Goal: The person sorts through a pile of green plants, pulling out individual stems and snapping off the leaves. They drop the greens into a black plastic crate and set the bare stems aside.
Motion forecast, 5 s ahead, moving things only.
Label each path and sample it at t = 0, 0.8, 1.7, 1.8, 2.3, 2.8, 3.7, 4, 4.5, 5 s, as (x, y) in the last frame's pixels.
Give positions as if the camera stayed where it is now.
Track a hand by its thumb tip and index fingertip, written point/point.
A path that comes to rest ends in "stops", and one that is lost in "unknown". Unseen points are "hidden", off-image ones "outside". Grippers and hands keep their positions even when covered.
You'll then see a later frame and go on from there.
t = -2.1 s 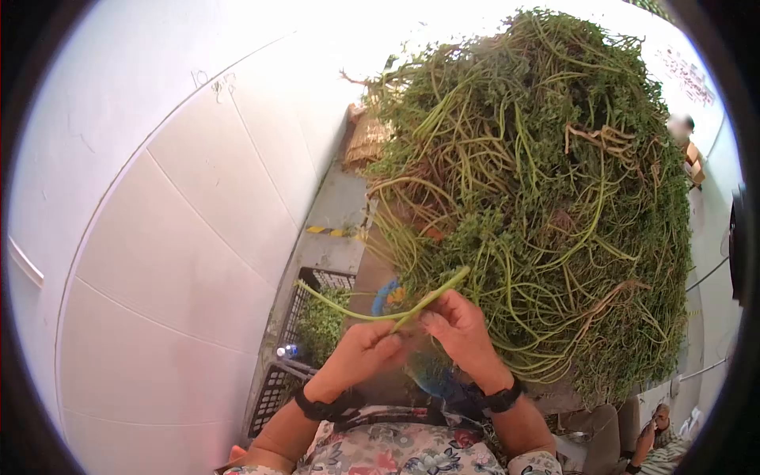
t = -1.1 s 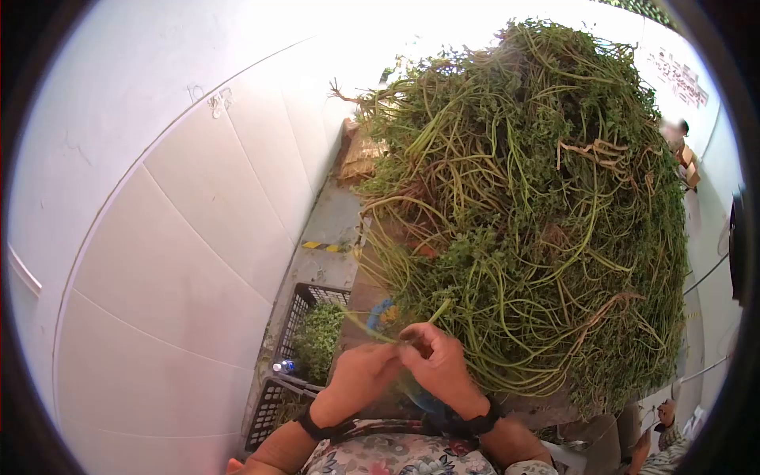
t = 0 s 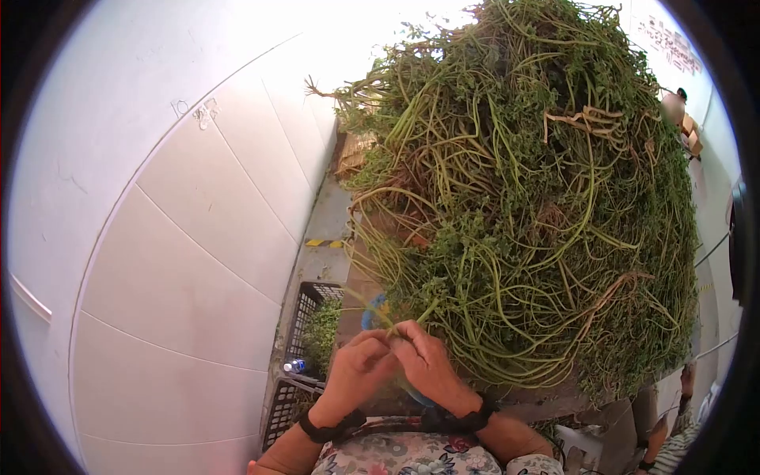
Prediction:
bare forked green stem: (401, 332) (404, 334) (424, 347) (430, 348) (433, 337) (321, 344) hidden hidden hidden hidden
branching green plant with tan root: (575, 337) (575, 337) (575, 337) (575, 337) (575, 337) (575, 337) (575, 337) (575, 337) (572, 334) (568, 316)
left hand: (393, 359)/(384, 358) (369, 368)/(366, 359) (391, 362)/(400, 356) (393, 366)/(400, 355) (388, 363)/(392, 351) (296, 364)/(300, 372) (282, 376)/(286, 378) (334, 367)/(341, 368) (456, 390)/(474, 375) (511, 361)/(521, 328)
right hand: (396, 339)/(394, 336) (434, 334)/(423, 332) (404, 362)/(397, 347) (404, 361)/(400, 349) (412, 344)/(409, 340) (453, 318)/(442, 322) (625, 311)/(617, 307) (600, 344)/(593, 350) (575, 369)/(572, 356) (567, 349)/(566, 333)

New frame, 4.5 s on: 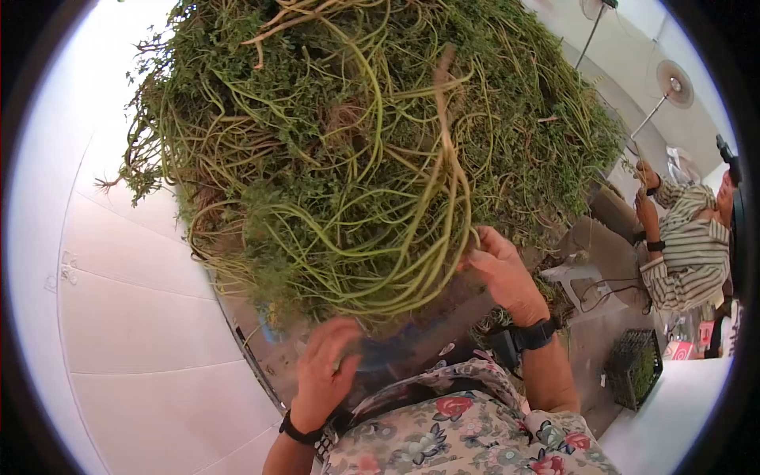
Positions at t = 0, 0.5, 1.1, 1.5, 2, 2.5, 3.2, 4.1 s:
branching green plant with tan root: (444, 214) (419, 201) (398, 210) (357, 205) (388, 215) (343, 210) (403, 222) (421, 233)
bunch of leafy green stems: hidden hidden hidden (396, 201) (411, 198) (402, 170) hidden hidden
left hand: (355, 355)/(354, 333) (386, 291)/(369, 253) (368, 286)/(358, 258) (330, 276)/(323, 254) (356, 292)/(344, 263) (304, 290)/(303, 265) (381, 314)/(368, 275) (391, 326)/(389, 288)
right hand: (474, 248)/(462, 235) (441, 236)/(429, 221) (421, 185)/(417, 180) (432, 223)/(424, 217) (429, 200)/(424, 201) (479, 153)/(461, 156) (439, 236)/(433, 228) (443, 238)/(456, 235)

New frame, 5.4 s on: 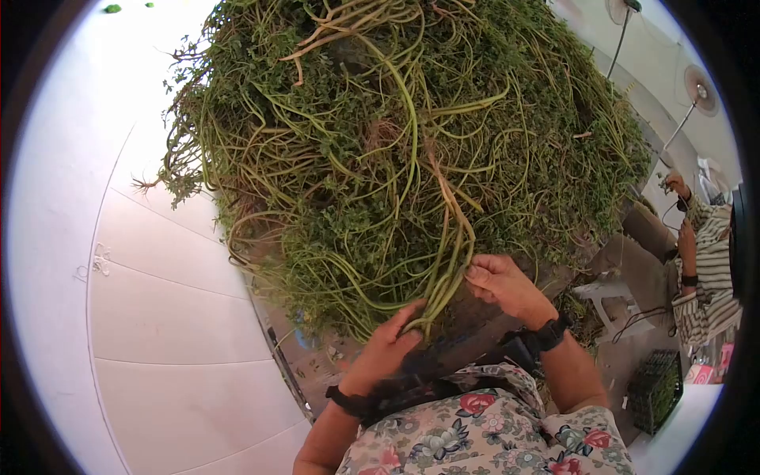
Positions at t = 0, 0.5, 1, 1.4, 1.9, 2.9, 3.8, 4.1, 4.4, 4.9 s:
branching green plant with tan root: (454, 252) (436, 243) (449, 254) (465, 254) (455, 255) (445, 250) (438, 246) (437, 247) (412, 239) (422, 247)
left hand: (418, 335)/(420, 302) (390, 325)/(396, 296) (418, 339)/(419, 300) (415, 339)/(420, 314) (425, 338)/(416, 310) (372, 310)/(370, 297) (439, 350)/(443, 323) (407, 332)/(405, 324) (380, 311)/(385, 317) (392, 321)/(397, 323)
right hand: (469, 266)/(469, 284) (442, 267)/(431, 281) (458, 269)/(450, 269) (490, 262)/(482, 256) (465, 281)/(459, 275) (477, 288)/(461, 282) (444, 257)/(444, 260) (478, 241)/(476, 232) (544, 196)/(528, 197) (406, 305)/(394, 296)

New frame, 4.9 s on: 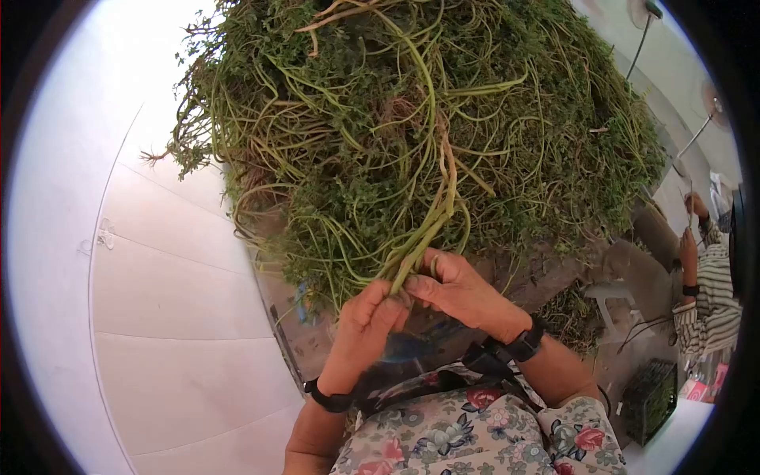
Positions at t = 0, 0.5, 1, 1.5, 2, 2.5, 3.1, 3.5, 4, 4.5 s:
branching green plant with tan root: (432, 223) (417, 215) (454, 236) (476, 236) stops
bunch of leafy green stems: hidden (510, 224) (621, 243) (633, 180) (283, 310) (253, 314) (273, 323) (278, 330) (282, 339) (284, 345)
left hand: (397, 298)/(402, 301) (374, 284)/(385, 298) (439, 313)/(447, 304) (463, 356)/(481, 339) (319, 344)/(335, 313) (266, 338)/(273, 338) (276, 345)/(283, 343) (286, 351)/(283, 343) (289, 361)/(287, 354) (273, 371)/(285, 369)
right hand: (413, 283)/(400, 274) (582, 177)/(571, 180) (688, 230)/(697, 216) unknown

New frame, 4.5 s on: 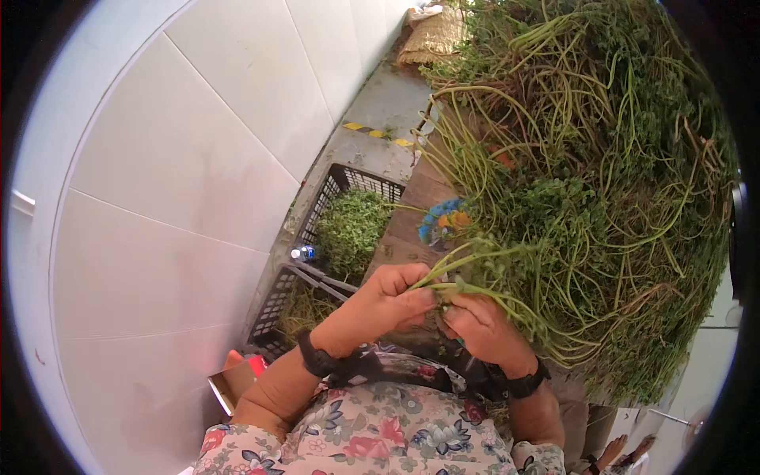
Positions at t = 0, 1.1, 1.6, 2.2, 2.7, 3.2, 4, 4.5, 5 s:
bunch of leafy green stems: (461, 271) (423, 254) (381, 234) (386, 245) (380, 246) (396, 268) (378, 286) (369, 298) (364, 266)
handful of plucked green leaves: hidden hidden hidden hidden (429, 286) (434, 280) (465, 272) (460, 268) (455, 265)
left hand: (438, 292)/(443, 296) (400, 272)/(395, 275) (362, 259)/(358, 270) (364, 272)/(358, 282) (358, 273)/(355, 280) (370, 291)/(365, 295) (347, 297)/(339, 305) (357, 305)/(348, 308) (327, 280)/(328, 289)
right hand: (443, 314)/(435, 306) (419, 283)/(408, 266) (426, 298)/(418, 287) (416, 272)/(409, 270) (415, 285)/(414, 270) (425, 279)/(423, 267) (436, 269)/(430, 251) (396, 276)/(389, 266) (454, 231)/(442, 230)

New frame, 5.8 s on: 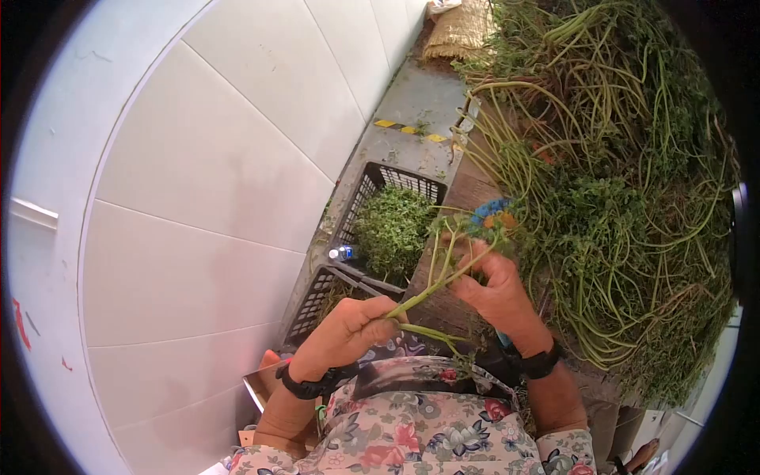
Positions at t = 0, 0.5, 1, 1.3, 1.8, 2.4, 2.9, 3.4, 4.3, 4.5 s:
bunch of leafy green stems: (430, 294) (431, 298) (419, 291) (416, 292) (409, 288) (406, 297) (403, 299) (398, 297) (390, 289) (391, 289)
handful of plucked green leaves: (477, 275) hidden hidden hidden hidden (502, 249) (458, 270) (468, 272) (484, 275) (479, 276)
left hand: (397, 321)/(398, 325) (398, 328)/(400, 329) (380, 314)/(388, 323) (377, 316)/(388, 326) (366, 308)/(377, 318) (357, 309)/(367, 320) (357, 305)/(364, 316) (357, 305)/(365, 314) (350, 299)/(359, 306) (351, 298)/(361, 305)
right hand: (452, 281)/(448, 257) (458, 269)/(453, 262) (468, 257)/(467, 242) (447, 274)/(446, 256) (439, 275)/(434, 260) (505, 220)/(499, 219) (439, 283)/(427, 271) (446, 268)/(437, 257) (464, 279)/(458, 274) (462, 282)/(454, 274)

